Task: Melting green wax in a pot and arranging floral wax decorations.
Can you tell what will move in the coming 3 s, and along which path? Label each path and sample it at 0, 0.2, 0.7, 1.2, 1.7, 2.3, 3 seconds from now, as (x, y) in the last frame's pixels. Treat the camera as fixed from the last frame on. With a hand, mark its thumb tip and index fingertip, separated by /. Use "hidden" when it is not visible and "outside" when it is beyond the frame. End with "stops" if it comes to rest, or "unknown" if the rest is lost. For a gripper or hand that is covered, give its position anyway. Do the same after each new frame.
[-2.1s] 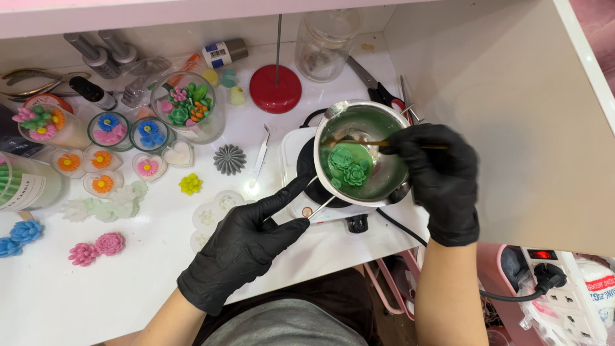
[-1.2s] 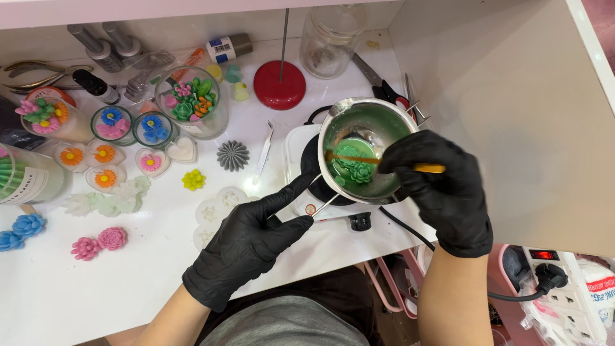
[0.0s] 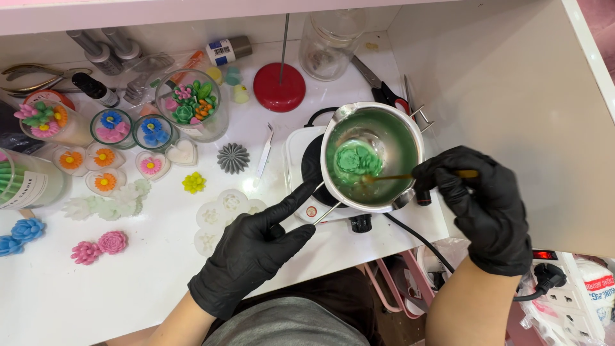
long gold stirring spoon: (417, 176) (433, 178) (430, 188) (445, 207) (431, 205) (422, 178) (413, 183)
green wax rosette: (350, 160) (363, 155) (370, 166) (371, 167) (371, 167) (369, 159) (357, 167)
flat green wax flower piece: (366, 162) (346, 170) (349, 173) (352, 178) stops
left hand: (308, 238)/(309, 185) (306, 241)/(309, 186) (309, 242)/(310, 190) (312, 244)/(313, 192) (316, 243)/(317, 192) (313, 239)/(312, 187) (301, 236)/(302, 197)
right hand: (437, 182)/(431, 174) (462, 187)/(463, 176) (434, 197)/(443, 189) (455, 210)/(456, 201) (440, 211)/(436, 200) (424, 191)/(430, 179) (416, 186)/(424, 178)

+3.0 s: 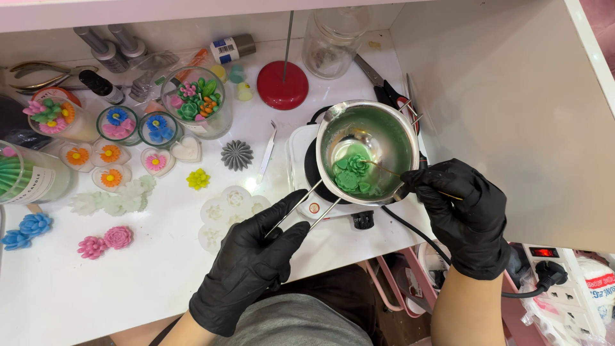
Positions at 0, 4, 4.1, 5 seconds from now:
long gold stirring spoon: (413, 181) (377, 182) (377, 182) (400, 166)
green wax rosette: (357, 165) (335, 147) (335, 147) (363, 159)
left hand: (302, 233)/(302, 195) (192, 213)/(189, 203) (188, 213)/(187, 204) (185, 210)/(189, 195)

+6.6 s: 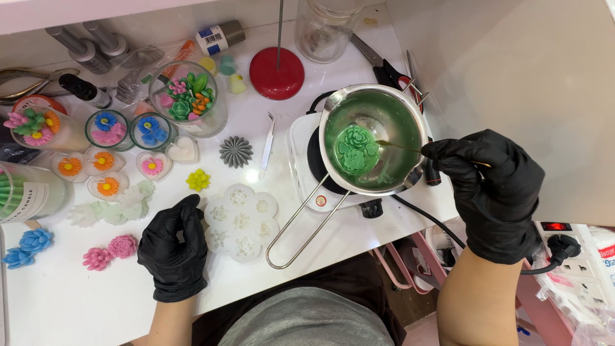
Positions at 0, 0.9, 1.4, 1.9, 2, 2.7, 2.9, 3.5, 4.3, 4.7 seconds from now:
long gold stirring spoon: (432, 154) (424, 162) (420, 156) (417, 161) (405, 170) (390, 154) (386, 159) (412, 160) (429, 152) (413, 152)
green wax rosette: (356, 137) (358, 139) (350, 138) (376, 130) (376, 131) (377, 131) (377, 131) (377, 131) (366, 156) (370, 152)
flat green wax flower piece: (355, 159) (355, 160) (355, 160) (358, 142) (362, 149) (360, 159) (359, 160) (361, 161) (346, 151) (349, 154)
right hand: (445, 150)/(462, 152) (436, 158)/(443, 161) (435, 157)/(437, 155) (432, 161)/(432, 156) (420, 168)/(426, 166) (404, 172)/(405, 161) (406, 169)/(409, 161) (425, 161)/(431, 162) (440, 151)/(446, 161) (424, 150)/(431, 150)

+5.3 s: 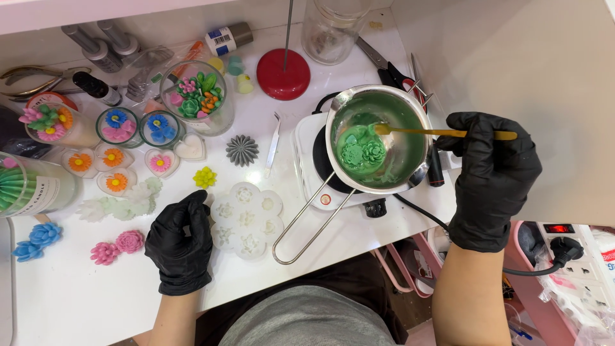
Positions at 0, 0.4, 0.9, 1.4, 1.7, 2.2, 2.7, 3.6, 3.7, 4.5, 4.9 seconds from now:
long gold stirring spoon: (446, 133) (429, 134) (436, 135) (417, 141) (451, 134) (428, 137) (421, 138) (456, 143) (443, 143) (424, 169) (435, 166)
green wax rosette: (373, 152) (373, 152) (375, 152) (361, 138) (358, 140) (350, 148) (347, 153) (352, 144) (350, 146) (371, 145) (372, 141)
flat green wax flower piece: (352, 154) (352, 154) (354, 157) (359, 163) (365, 160) (368, 160) (365, 166) (372, 157) (370, 159) (352, 151) (351, 145)
right hand: (478, 122)/(468, 126) (461, 128)/(458, 123) (467, 125)/(460, 122) (456, 121)/(441, 125) (487, 124)/(481, 126) (471, 118)/(456, 124) (460, 117)/(450, 122) (497, 131)/(490, 131) (481, 125)/(473, 130) (471, 157)/(460, 158) (460, 162)/(459, 164)

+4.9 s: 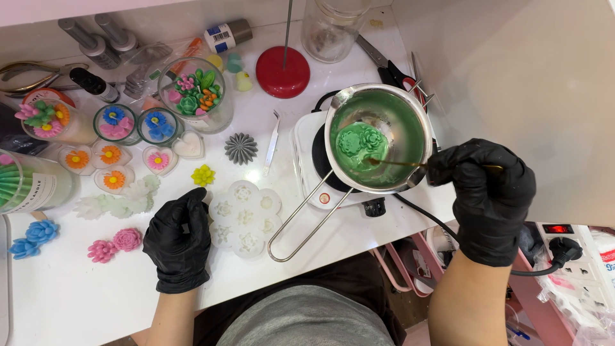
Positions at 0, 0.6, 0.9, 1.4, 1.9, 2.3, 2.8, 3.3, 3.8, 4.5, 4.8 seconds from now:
long gold stirring spoon: (434, 165) (433, 159) (436, 157) (407, 158) (427, 148) (419, 156) (448, 143) (436, 134) (431, 136) (422, 139) (436, 151)
green wax rosette: (371, 139) (351, 156) (354, 157) (361, 134) (366, 138) (356, 145) (363, 141) (357, 140) (350, 148) (352, 161) (358, 160)
flat green wax flower piece: (350, 143) (359, 135) (361, 136) (355, 156) (355, 157) (356, 165) (357, 161) (359, 161) (369, 159) (364, 144) (366, 140)
right hand: (459, 161)/(458, 163) (452, 157)/(458, 160) (456, 154)/(464, 161) (418, 157)/(428, 159) (442, 150)/(446, 155) (435, 154)/(441, 161) (475, 136)/(471, 136) (477, 117)/(472, 116) (477, 117)/(461, 120) (467, 117)/(453, 119) (484, 134)/(470, 138)

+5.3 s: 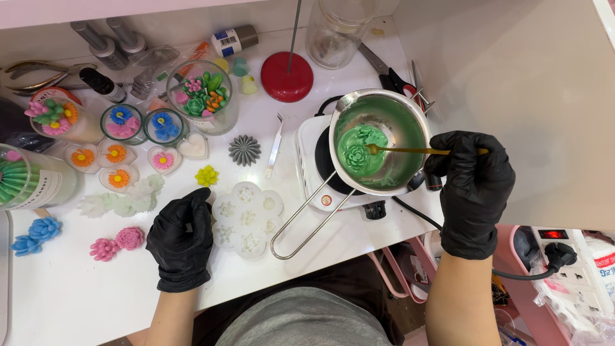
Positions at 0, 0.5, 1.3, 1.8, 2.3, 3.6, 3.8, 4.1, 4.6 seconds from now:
long gold stirring spoon: (429, 151) (420, 148) (415, 140) (421, 137) (432, 158) (428, 167) (437, 166) (411, 166) (422, 144)
green wax rosette: (357, 156) (349, 145) (347, 156) (359, 146) (363, 151) (366, 143) (353, 144) (353, 150) (355, 157)
flat green wax flower piece: (372, 140) (367, 163) (363, 172) (359, 162) (358, 165) (379, 156) (370, 153) (372, 157) (374, 162)
right hand: (462, 144)/(453, 148) (471, 130)/(451, 137) (459, 117)/(444, 123) (474, 117)/(450, 126) (480, 153)/(473, 152) (448, 182)/(446, 176) (466, 174)/(467, 168) (435, 168)/(441, 167) (461, 133)/(451, 133)

